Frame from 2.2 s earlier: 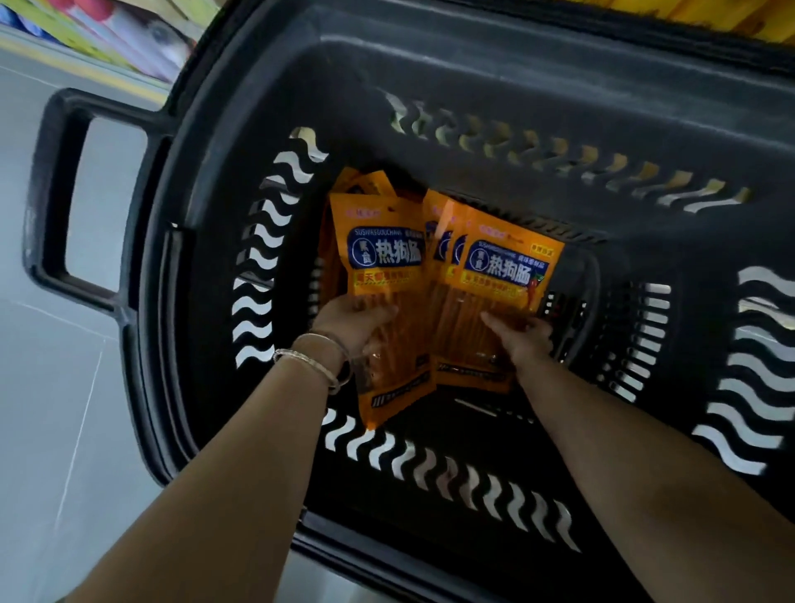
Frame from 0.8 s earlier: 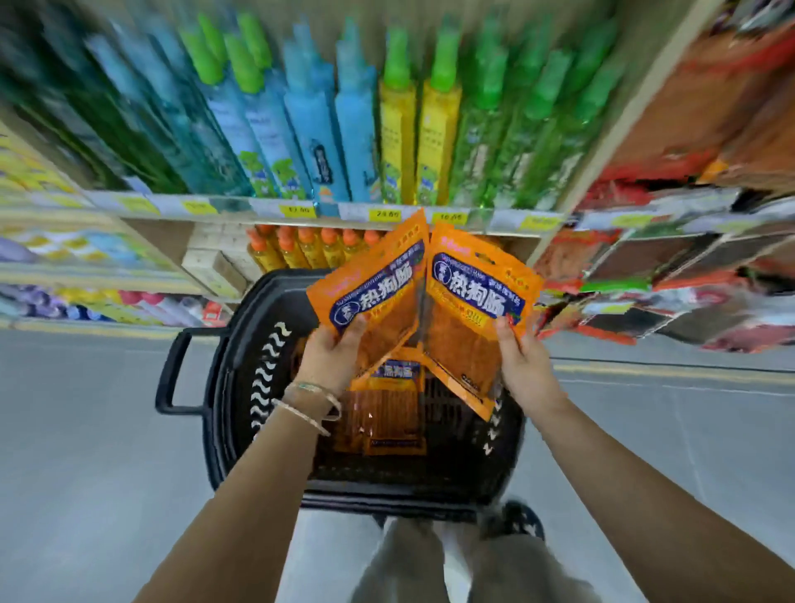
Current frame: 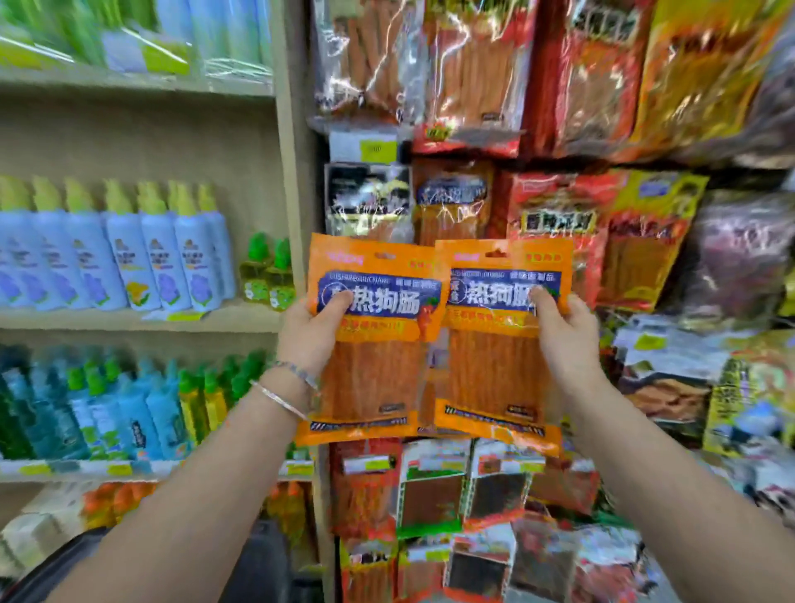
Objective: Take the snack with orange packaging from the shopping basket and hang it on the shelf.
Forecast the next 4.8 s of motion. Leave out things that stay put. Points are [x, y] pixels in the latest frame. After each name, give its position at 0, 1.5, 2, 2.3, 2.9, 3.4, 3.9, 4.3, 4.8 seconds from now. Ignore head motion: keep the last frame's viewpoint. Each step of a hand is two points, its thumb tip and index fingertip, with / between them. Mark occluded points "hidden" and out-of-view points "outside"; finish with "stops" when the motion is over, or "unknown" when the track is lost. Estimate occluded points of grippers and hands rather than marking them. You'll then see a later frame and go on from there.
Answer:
orange hot dog snack packet: [370, 336] [474, 249] [486, 229] [480, 234] [457, 222] [455, 217] [435, 271] stops
orange hot dog snack packet: [502, 342] [466, 160] hidden hidden hidden hidden hidden hidden hidden
left hand: [349, 289]/[351, 303] [436, 208]/[423, 190] [452, 184]/[442, 131] [455, 200]/[436, 150] [446, 281]/[435, 236] [449, 279]/[439, 248] [335, 580]/[340, 572] outside outside
right hand: [533, 288]/[525, 300] [501, 183]/[495, 199] [502, 162]/[508, 182] [498, 175]/[503, 182] [478, 257]/[477, 219] [473, 258]/[467, 230] [408, 536]/[404, 517] outside outside

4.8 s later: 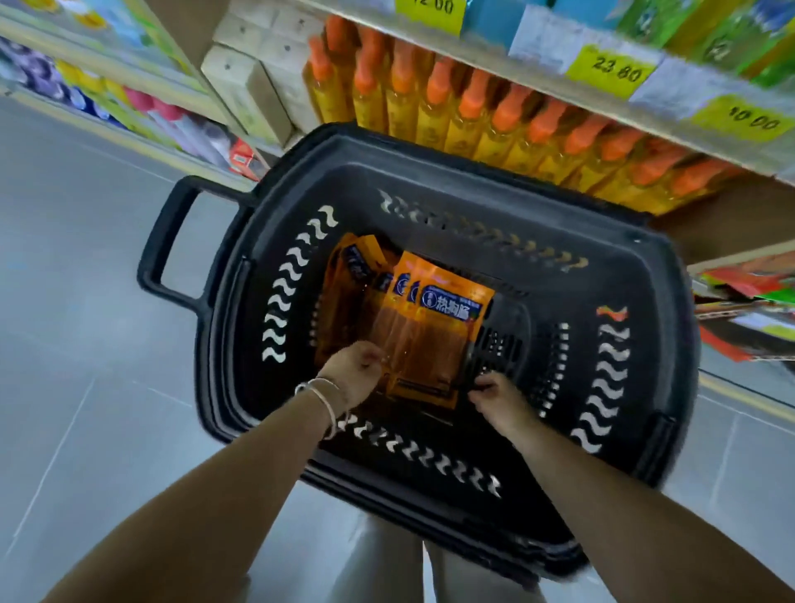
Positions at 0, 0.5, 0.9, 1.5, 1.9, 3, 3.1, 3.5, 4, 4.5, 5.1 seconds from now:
orange hot dog snack packet: [439, 336] [440, 327] [403, 305] [359, 301] [365, 302] hidden hidden hidden hidden hidden hidden
orange hot dog snack packet: hidden hidden [442, 333] [443, 332] [462, 339] hidden hidden hidden hidden hidden hidden
left hand: [376, 359]/[383, 356] [421, 344]/[407, 338] [379, 316]/[367, 306] [336, 315]/[330, 304] [343, 314]/[336, 306] unknown
right hand: [466, 392]/[473, 382] [451, 371]/[452, 365] [450, 353]/[454, 354] [420, 343]/[470, 348] [444, 344]/[470, 349] unknown

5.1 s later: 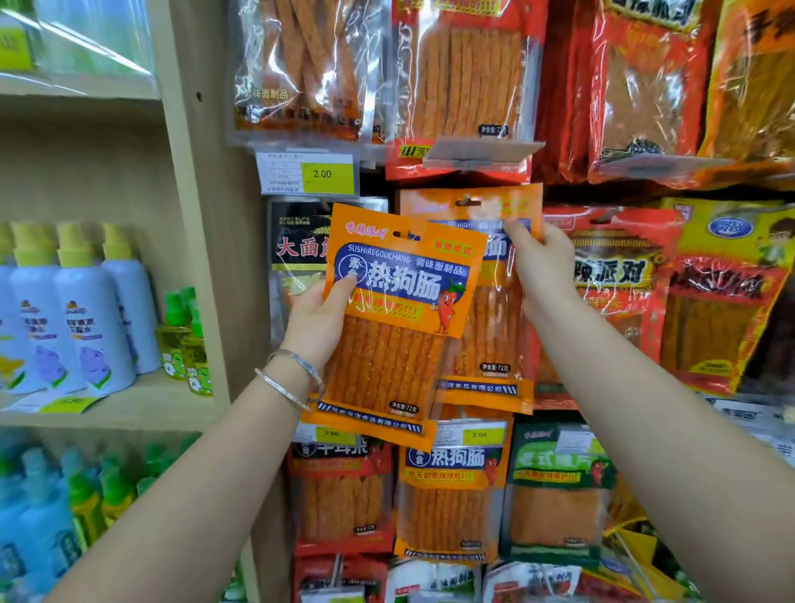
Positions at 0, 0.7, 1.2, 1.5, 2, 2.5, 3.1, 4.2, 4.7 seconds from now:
orange hot dog snack packet: [395, 323] [457, 329] [477, 300] [465, 293] [452, 280] stops
orange hot dog snack packet: [491, 298] [469, 195] hidden hidden hidden hidden hidden hidden hidden
left hand: [352, 269]/[364, 283] [396, 261]/[383, 211] [423, 225]/[422, 151] [430, 283]/[425, 221] [441, 357]/[428, 295] [437, 372]/[438, 332] outside outside outside
right hand: [508, 219]/[503, 228] [505, 228]/[495, 241] [515, 201]/[509, 220] [508, 242]/[538, 220] [480, 337]/[481, 283] [477, 339]/[476, 305] outside outside outside

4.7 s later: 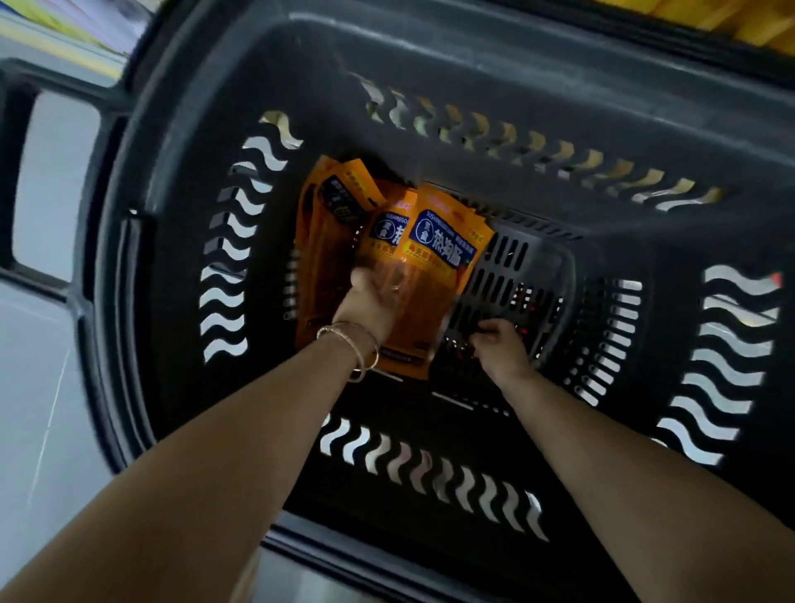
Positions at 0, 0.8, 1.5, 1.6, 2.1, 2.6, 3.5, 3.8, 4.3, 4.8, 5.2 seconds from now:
orange hot dog snack packet: [335, 249] [331, 274] [509, 334] [761, 384] hidden hidden hidden hidden hidden hidden hidden
orange hot dog snack packet: [425, 281] [423, 283] outside outside hidden hidden hidden hidden hidden hidden hidden
left hand: [387, 292]/[373, 280] [316, 297]/[315, 293] [511, 405]/[506, 372] [743, 521]/outside unknown
right hand: [473, 334]/[476, 326] [408, 299]/[430, 304] outside outside unknown

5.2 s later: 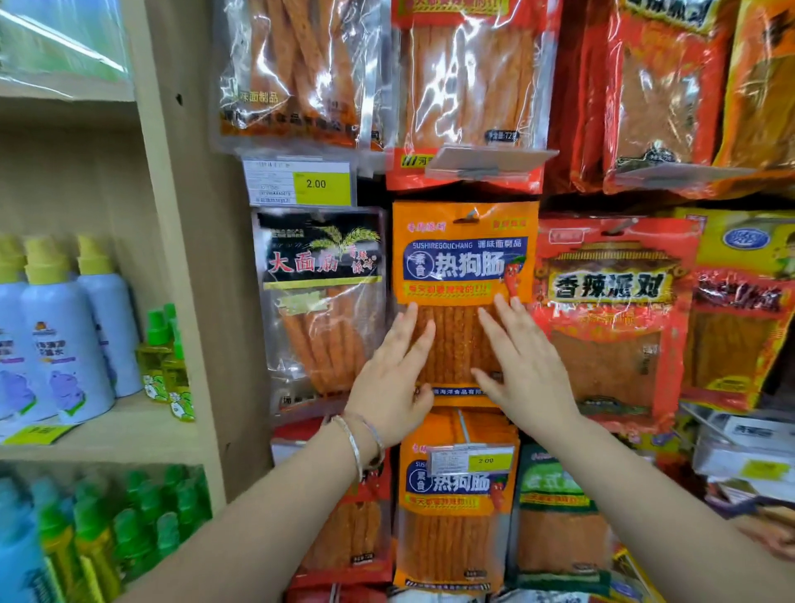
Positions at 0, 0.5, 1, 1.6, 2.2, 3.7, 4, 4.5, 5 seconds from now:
orange hot dog snack packet: [462, 302] [450, 293] [437, 363] stops
left hand: [429, 380]/[430, 316] [439, 378]/[434, 313] outside outside outside outside outside outside outside
right hand: [478, 372]/[485, 313] [474, 365]/[475, 310] outside outside outside outside outside outside outside

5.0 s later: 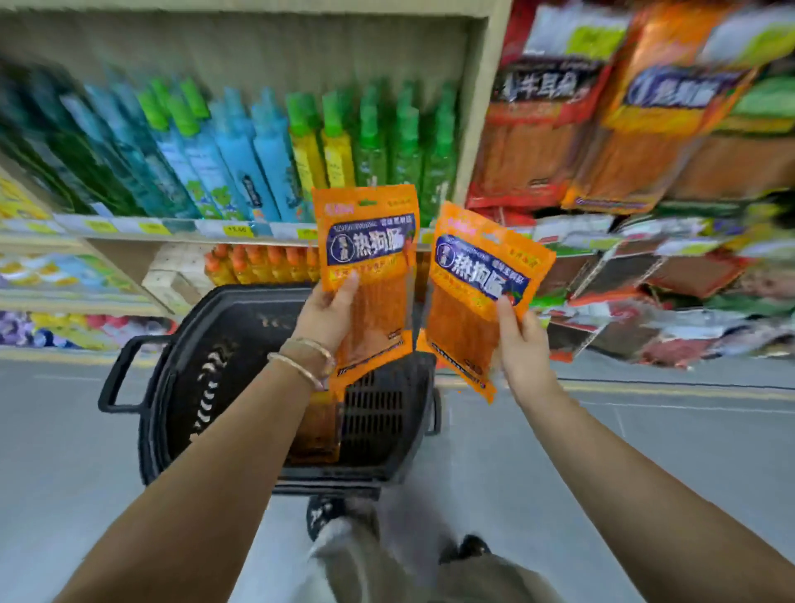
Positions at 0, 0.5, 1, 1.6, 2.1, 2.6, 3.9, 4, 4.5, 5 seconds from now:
orange hot dog snack packet: [369, 286] [642, 79] outside outside outside outside outside outside hidden hidden
orange hot dog snack packet: [478, 298] outside outside outside outside outside hidden hidden hidden hidden
left hand: [353, 273]/[354, 271] [625, 10]/[627, 17] outside outside outside outside outside outside [411, 399]/[437, 417] [264, 420]/[271, 421]
right hand: [499, 301]/[489, 299] outside outside outside outside outside outside outside [526, 376]/[516, 359] [320, 407]/[325, 402]

